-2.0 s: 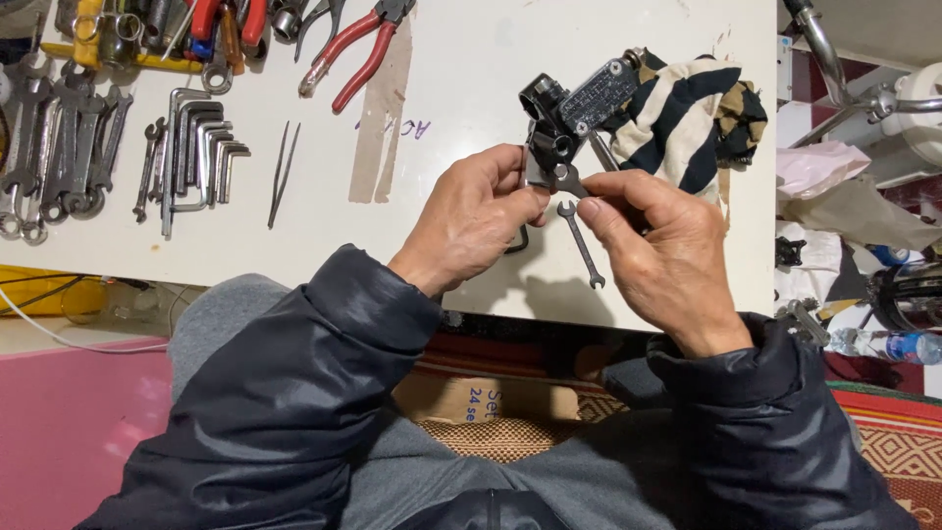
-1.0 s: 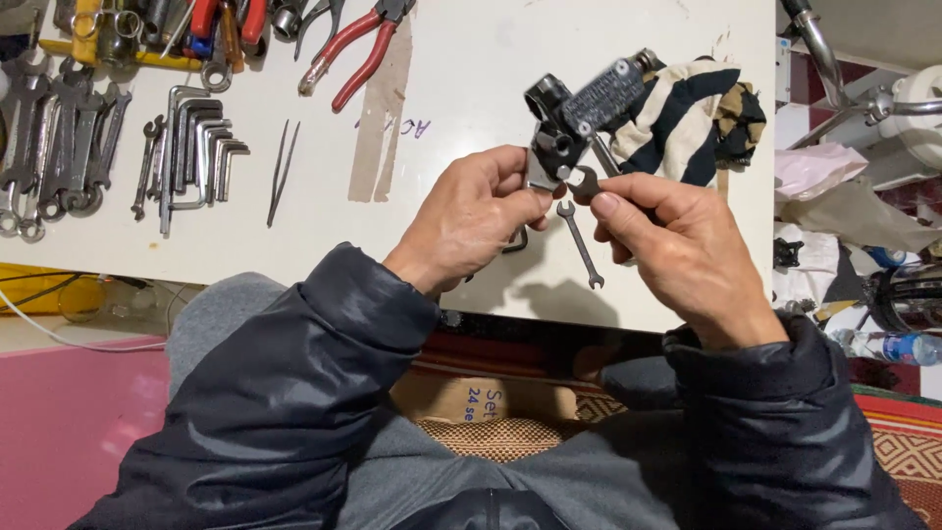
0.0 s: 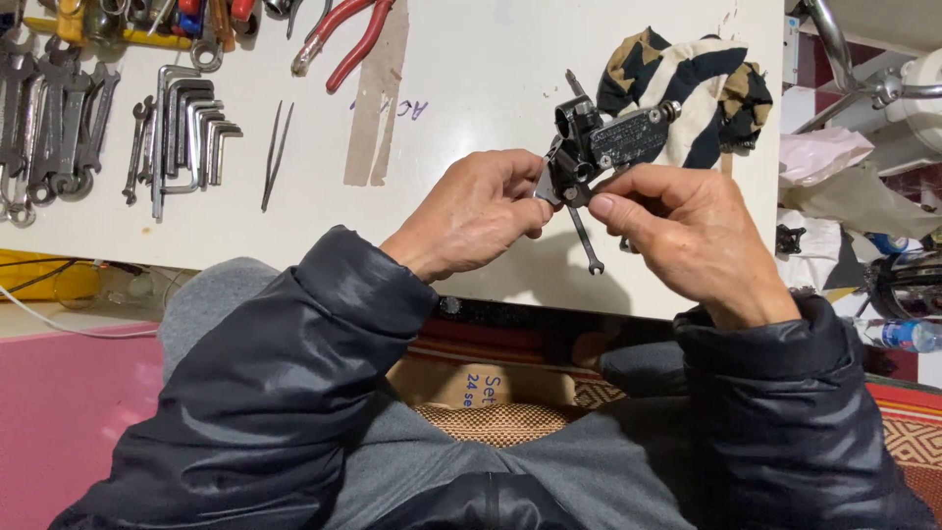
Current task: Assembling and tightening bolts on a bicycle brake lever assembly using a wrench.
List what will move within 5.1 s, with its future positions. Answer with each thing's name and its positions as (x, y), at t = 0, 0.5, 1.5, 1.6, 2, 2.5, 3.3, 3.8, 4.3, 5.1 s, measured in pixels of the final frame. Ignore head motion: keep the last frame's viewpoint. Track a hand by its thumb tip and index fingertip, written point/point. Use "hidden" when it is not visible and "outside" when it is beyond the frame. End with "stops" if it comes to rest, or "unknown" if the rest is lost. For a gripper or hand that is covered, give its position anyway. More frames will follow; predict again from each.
black brake master cylinder with silver lever: (584, 153) (550, 104) (586, 152) (583, 151) (565, 121) (551, 102) (568, 128) (555, 110) (558, 107) (576, 152)
dark open-end wrench: (590, 197) (566, 176) (597, 196) (596, 196) (576, 183) (591, 171) (582, 185) (560, 179) (599, 169) (584, 196)
left hand: (539, 215)/(522, 214) (545, 172)/(556, 168) (543, 221)/(536, 219) (545, 220)/(537, 218) (549, 190)/(562, 177) (545, 170)/(549, 161) (540, 200)/(559, 178) (550, 187)/(563, 170) (543, 179)/(554, 164) (535, 212)/(538, 217)
right hand: (593, 201)/(589, 214) (570, 191)/(560, 203) (606, 204)/(611, 190) (601, 202)/(603, 189) (579, 198)/(583, 191) (593, 184)/(582, 178) (590, 191)/(573, 192) (562, 195)/(547, 193) (602, 181)/(600, 162) (587, 207)/(589, 191)

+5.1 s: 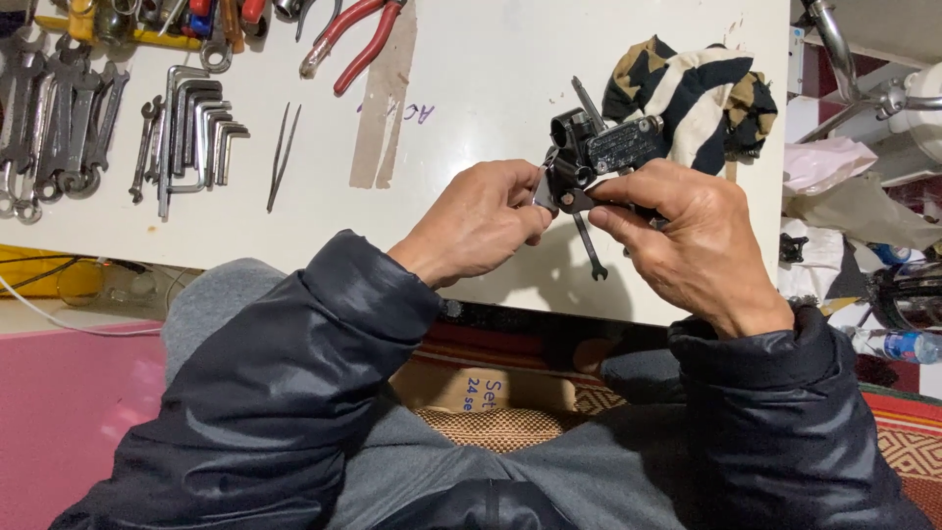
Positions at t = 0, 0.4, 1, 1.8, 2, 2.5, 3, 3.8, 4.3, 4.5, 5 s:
black brake master cylinder with silver lever: (581, 158) (585, 164) (576, 119) (578, 131) (584, 140) (577, 133) (560, 114) (574, 127) (574, 134) (575, 140) (585, 159)
dark open-end wrench: (589, 202) (589, 211) (573, 187) (593, 189) (593, 191) (582, 188) (565, 176) (599, 183) (596, 188) (594, 192) (592, 203)
left hand: (539, 217)/(542, 221) (542, 221)/(548, 212) (557, 190)/(574, 166) (545, 201)/(562, 178) (544, 206)/(559, 185) (555, 200)/(570, 178) (557, 188)/(568, 170) (550, 193)/(567, 175) (543, 204)/(558, 185) (542, 204)/(549, 212) (543, 221)/(543, 229)
right hand: (591, 213)/(593, 196) (590, 221)/(593, 214) (564, 206)/(559, 201) (602, 194)/(583, 201) (602, 198)/(585, 207) (585, 193)/(563, 210) (570, 184)/(562, 187) (596, 186)/(603, 167) (598, 194)/(599, 175) (592, 204)/(600, 186) (589, 216)/(598, 195)

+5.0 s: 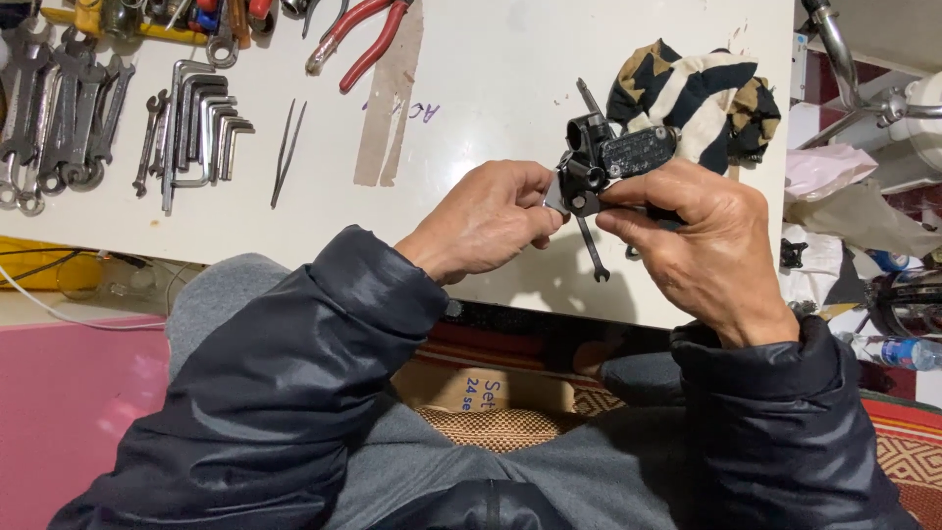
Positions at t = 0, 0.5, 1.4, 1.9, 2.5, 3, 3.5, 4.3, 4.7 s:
black brake master cylinder with silver lever: (592, 160) (591, 163) (572, 112) (599, 164) (599, 174) (587, 144) (580, 120) (596, 152) (599, 164)
dark open-end wrench: (598, 205) (595, 210) (604, 180) (606, 208) (600, 216) (582, 203) (596, 182) (611, 200) (605, 208)
left hand: (549, 222)/(549, 230) (549, 224)/(526, 217) (554, 181)/(571, 172) (554, 223)/(527, 217) (554, 227)/(546, 230) (554, 209)/(539, 216) (562, 188)/(576, 184) (559, 214)/(558, 223) (556, 223)/(554, 228)
right hand: (595, 218)/(604, 197) (592, 219)/(600, 216) (600, 197)/(578, 191) (611, 211)/(604, 228) (605, 221)/(603, 235) (587, 209)/(585, 221) (604, 204)/(592, 202) (614, 209)/(616, 194) (609, 216)/(615, 202)

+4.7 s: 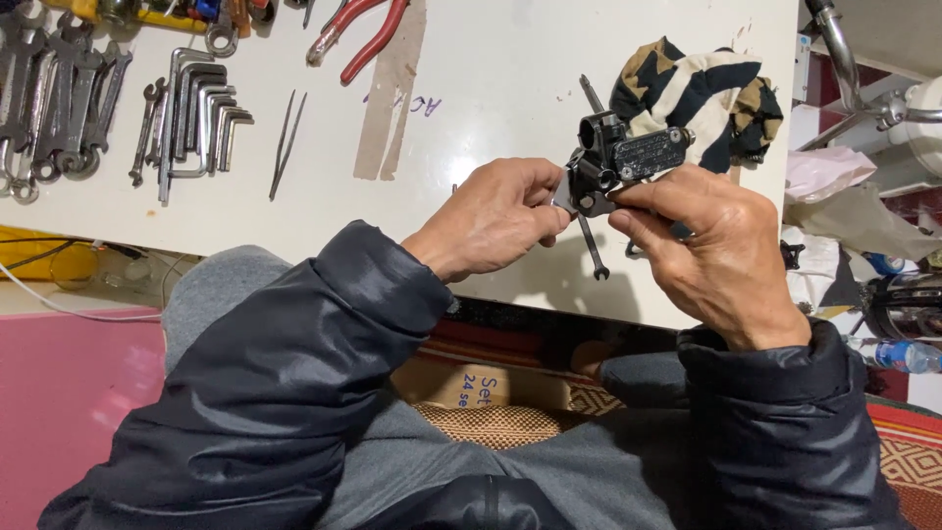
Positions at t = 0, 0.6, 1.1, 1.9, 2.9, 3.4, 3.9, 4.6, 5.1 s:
black brake master cylinder with silver lever: (603, 160) (580, 110) (578, 109) (588, 128) (599, 172) (588, 126) (576, 112) (597, 156) (593, 141)
dark open-end wrench: (608, 205) (579, 183) (617, 176) (606, 184) (596, 215) (584, 190) (601, 175) (606, 201) (594, 196)
left hand: (558, 219)/(557, 225) (561, 183)/(577, 168) (559, 176)/(573, 163) (562, 192)/(579, 181) (550, 220)/(555, 221) (557, 194)/(573, 170) (555, 183)/(571, 161) (556, 215)/(552, 218) (560, 205)/(543, 209)
right hand: (612, 213)/(619, 199) (559, 218)/(561, 199) (616, 191)/(598, 189) (608, 193)/(598, 212) (600, 223)/(596, 228) (589, 193)/(576, 197) (607, 188)/(599, 176) (607, 208)/(614, 194) (593, 212)/(595, 204)

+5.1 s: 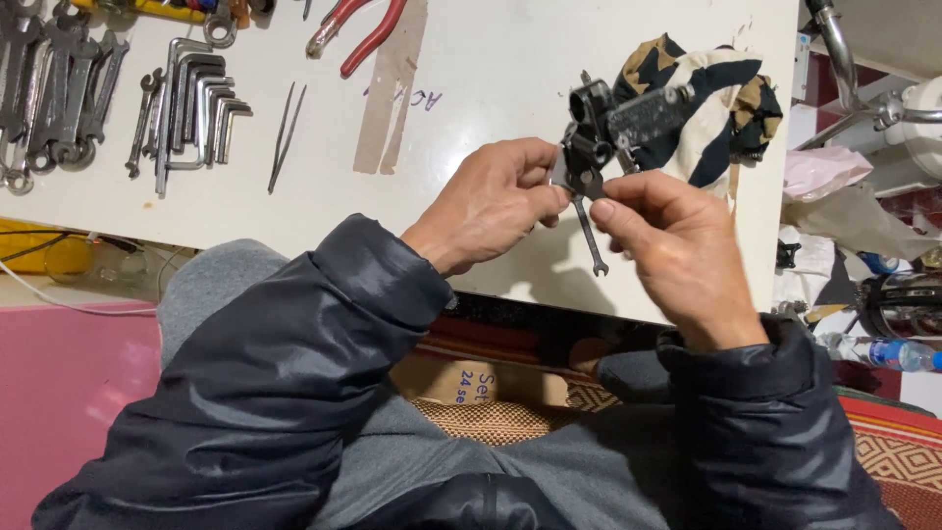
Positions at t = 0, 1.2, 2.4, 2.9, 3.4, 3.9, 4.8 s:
black brake master cylinder with silver lever: (596, 135) (597, 142) (581, 109) (585, 116) (588, 127) (595, 148) (586, 110)
dark open-end wrench: (596, 191) (605, 196) (594, 180) (615, 180) (605, 183) (599, 192) (591, 187)
left hand: (562, 200)/(545, 203) (557, 202)/(564, 205) (555, 181)/(569, 179) (564, 180)/(580, 174) (555, 188)/(567, 190) (548, 205)/(537, 206) (556, 173)/(577, 169)
right hand: (595, 207)/(596, 199) (609, 206)/(597, 220) (595, 190)/(572, 200) (613, 191)/(617, 170) (606, 195)/(607, 175) (602, 202)/(604, 191) (578, 204)/(589, 190)

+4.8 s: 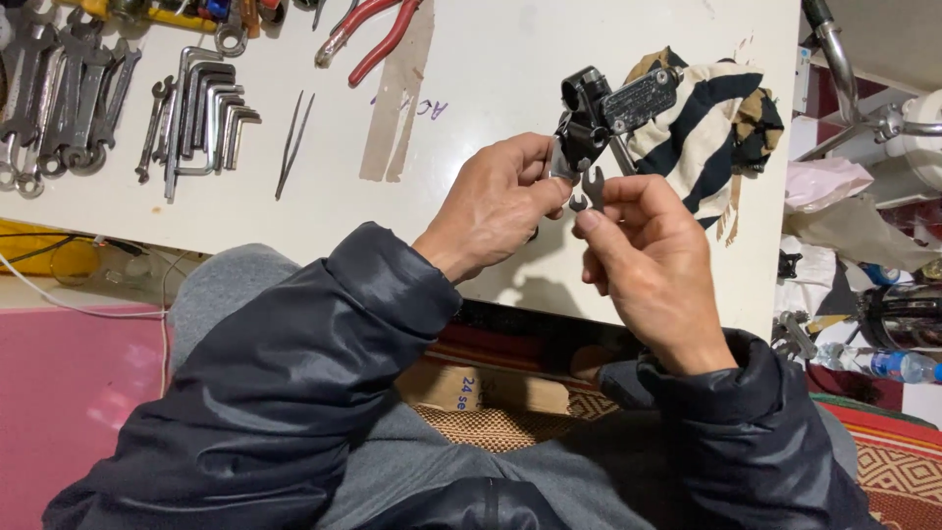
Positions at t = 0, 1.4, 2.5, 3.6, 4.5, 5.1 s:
black brake master cylinder with silver lever: (592, 122) (607, 175) (595, 144) (593, 139) stops
dark open-end wrench: (596, 197) (610, 216) (586, 206) (605, 194) (585, 194) (587, 195)
left hand: (561, 184)/(582, 180) (557, 227)/(549, 227) (550, 208)/(562, 190) (563, 203)/(567, 209) (559, 200)/(570, 202) (563, 202)/(580, 199)
right hand: (583, 215)/(594, 200) (618, 218)/(623, 221) (592, 212)/(587, 220) (607, 209)/(608, 193) (590, 203)/(593, 221) (589, 203)/(578, 242)

